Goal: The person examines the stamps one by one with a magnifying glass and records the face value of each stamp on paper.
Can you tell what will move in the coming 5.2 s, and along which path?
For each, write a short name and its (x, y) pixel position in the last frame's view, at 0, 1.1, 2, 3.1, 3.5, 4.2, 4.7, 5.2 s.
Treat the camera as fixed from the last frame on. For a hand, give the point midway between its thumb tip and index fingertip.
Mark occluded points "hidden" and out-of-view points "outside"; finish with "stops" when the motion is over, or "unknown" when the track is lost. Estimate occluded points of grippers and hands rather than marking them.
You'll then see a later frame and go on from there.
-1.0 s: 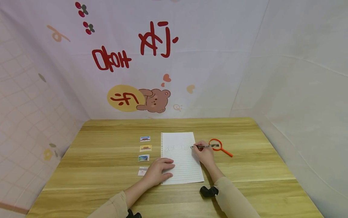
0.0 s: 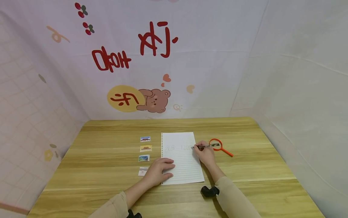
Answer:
black pen: (206, 146) (210, 147) (225, 150) (230, 155) (243, 155) (245, 153) (245, 155) (246, 157)
right hand: (196, 148) (199, 145) (215, 143) (229, 141) (239, 142) (242, 145) (243, 147) (244, 148)

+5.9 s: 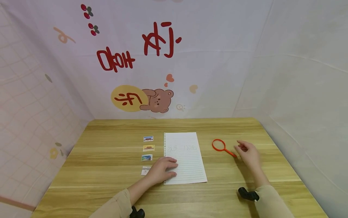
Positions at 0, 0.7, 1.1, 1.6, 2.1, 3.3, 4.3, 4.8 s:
red magnifying glass: (224, 149) (224, 149) (224, 149) (224, 149) (223, 148) (162, 145) (165, 145) (192, 141)
left hand: (177, 170) (157, 151) (147, 147) stops
right hand: (238, 145) (228, 150) (228, 151) (228, 151) (225, 150) (165, 147) (168, 147) (195, 144)

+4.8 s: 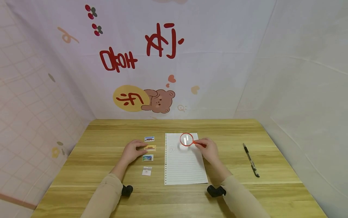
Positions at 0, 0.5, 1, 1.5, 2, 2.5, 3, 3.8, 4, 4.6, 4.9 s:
black pen: (251, 160) (251, 160) (251, 160) (251, 160) (251, 160) (250, 160) (250, 160) (252, 156) (249, 154) (228, 156) (222, 156)
red magnifying glass: (193, 142) (220, 143) (227, 149) stops
right hand: (196, 144) (223, 145) (230, 151) (230, 152) (232, 151) (248, 149) (247, 151) (251, 148) (248, 145) (227, 144) (222, 143)

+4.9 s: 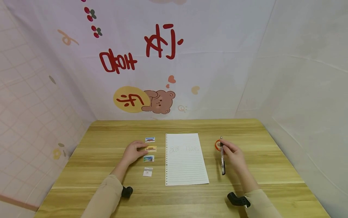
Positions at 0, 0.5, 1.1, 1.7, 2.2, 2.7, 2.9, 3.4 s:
black pen: (222, 156) (216, 155) (208, 151) (197, 151) (189, 154) (186, 156) stops
left hand: (147, 149) (147, 148) (158, 153) (171, 171) (171, 176) stops
right hand: (223, 143) (211, 146) (197, 146) (184, 150) (177, 155) (175, 158) stops

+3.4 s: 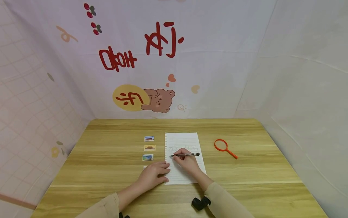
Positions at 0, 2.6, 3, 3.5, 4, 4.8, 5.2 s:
black pen: (185, 155) (187, 155) (187, 156) (190, 154) (189, 156) (192, 154) (192, 154)
right hand: (174, 157) (177, 158) (177, 160) (179, 156) (180, 159) (183, 156) (182, 157)

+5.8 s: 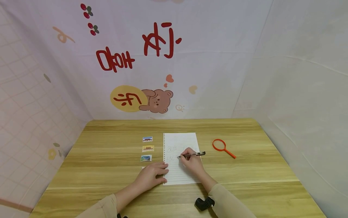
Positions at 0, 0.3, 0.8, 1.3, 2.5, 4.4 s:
black pen: (191, 155) (192, 154) (194, 155) (195, 153) (225, 156) (251, 157)
right hand: (182, 158) (182, 158) (184, 159) (184, 153) (217, 148) (248, 149)

